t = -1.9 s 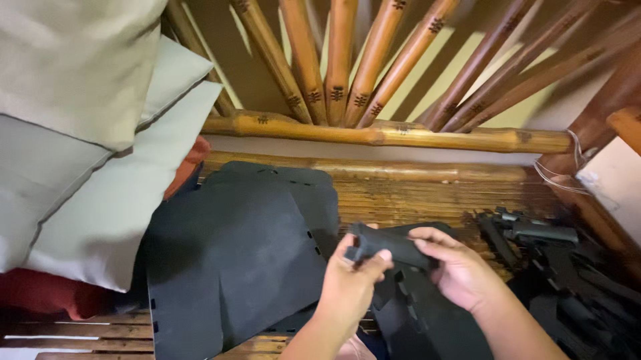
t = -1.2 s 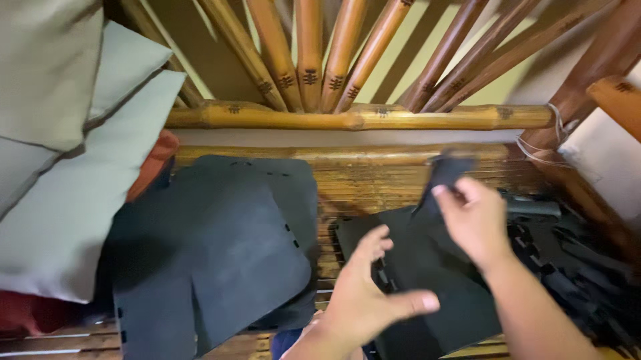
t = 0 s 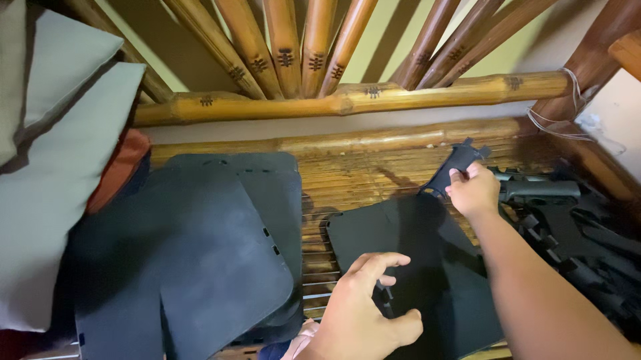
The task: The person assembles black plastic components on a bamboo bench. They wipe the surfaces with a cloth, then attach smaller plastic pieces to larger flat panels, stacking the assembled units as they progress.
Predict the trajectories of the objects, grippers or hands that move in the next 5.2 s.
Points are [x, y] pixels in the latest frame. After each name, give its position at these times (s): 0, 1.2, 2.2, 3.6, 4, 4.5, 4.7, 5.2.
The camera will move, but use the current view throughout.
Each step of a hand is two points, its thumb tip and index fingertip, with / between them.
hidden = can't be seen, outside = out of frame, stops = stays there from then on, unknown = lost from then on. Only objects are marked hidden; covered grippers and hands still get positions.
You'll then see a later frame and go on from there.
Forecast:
black plastic support leg: [454, 169] [444, 171] [440, 164] [471, 174] stops
left hand: [415, 317]/[404, 262] [399, 313]/[392, 259] [353, 291]/[347, 257] [362, 283]/[338, 219] [423, 328]/[437, 291] [410, 326]/[415, 289] [410, 326]/[411, 286] [450, 325]/[449, 282]
right hand: [452, 172]/[453, 175] [442, 176]/[452, 184] [435, 179]/[446, 182] [602, 286]/[613, 278] [583, 285]/[600, 260] [545, 214]/[551, 202] [477, 214]/[478, 202] [481, 218]/[480, 218]

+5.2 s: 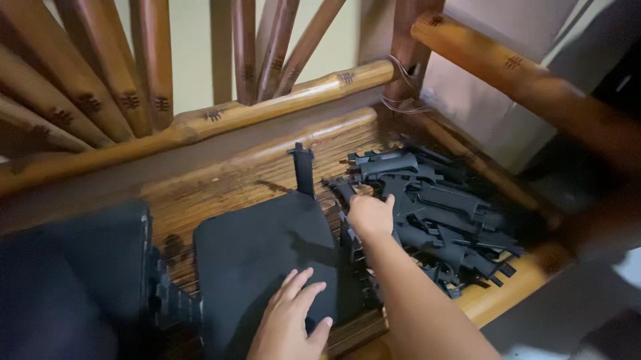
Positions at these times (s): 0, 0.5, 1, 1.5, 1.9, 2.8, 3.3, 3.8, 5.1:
black plastic support leg: [345, 194] [353, 168] [223, 244] outside outside outside outside outside outside
pink and navy cloth: outside outside outside outside outside [252, 255] [212, 270] [283, 239] outside
left hand: [325, 324]/[321, 282] [252, 359]/[246, 311] [184, 339]/[205, 306] [88, 341]/[112, 331] [60, 336]/[77, 334] outside/[259, 348] [150, 344]/[218, 321] [78, 337]/[186, 305] [75, 345]/[106, 309]
right hand: [355, 208]/[356, 208] [360, 184]/[358, 187] [295, 248]/[287, 239] outside outside [259, 234]/[252, 220] [226, 274]/[232, 256] [280, 227]/[275, 239] outside

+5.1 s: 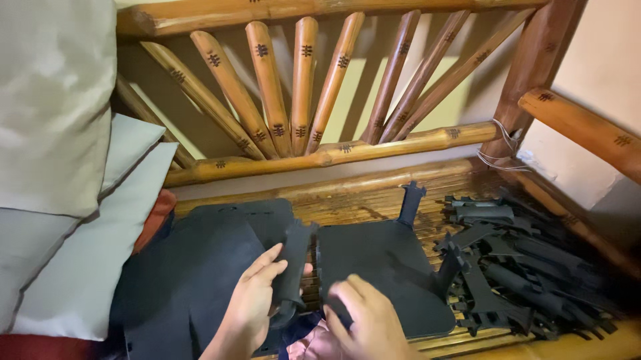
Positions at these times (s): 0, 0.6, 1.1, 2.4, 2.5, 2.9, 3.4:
black plastic support leg: [292, 266] [323, 270] [364, 250] [372, 205] [362, 205] [344, 200] [332, 201]
left hand: [279, 261]/[289, 248] [309, 269]/[324, 247] [303, 253]/[324, 256] [369, 326]/[340, 280] [369, 325]/[340, 278] [367, 329]/[339, 284] [363, 325]/[336, 282]
right hand: [329, 319]/[334, 301] [339, 286]/[330, 257] [368, 255]/[366, 251] [362, 203]/[368, 209] [352, 197]/[360, 206] [332, 192]/[343, 203] [317, 201]/[330, 208]

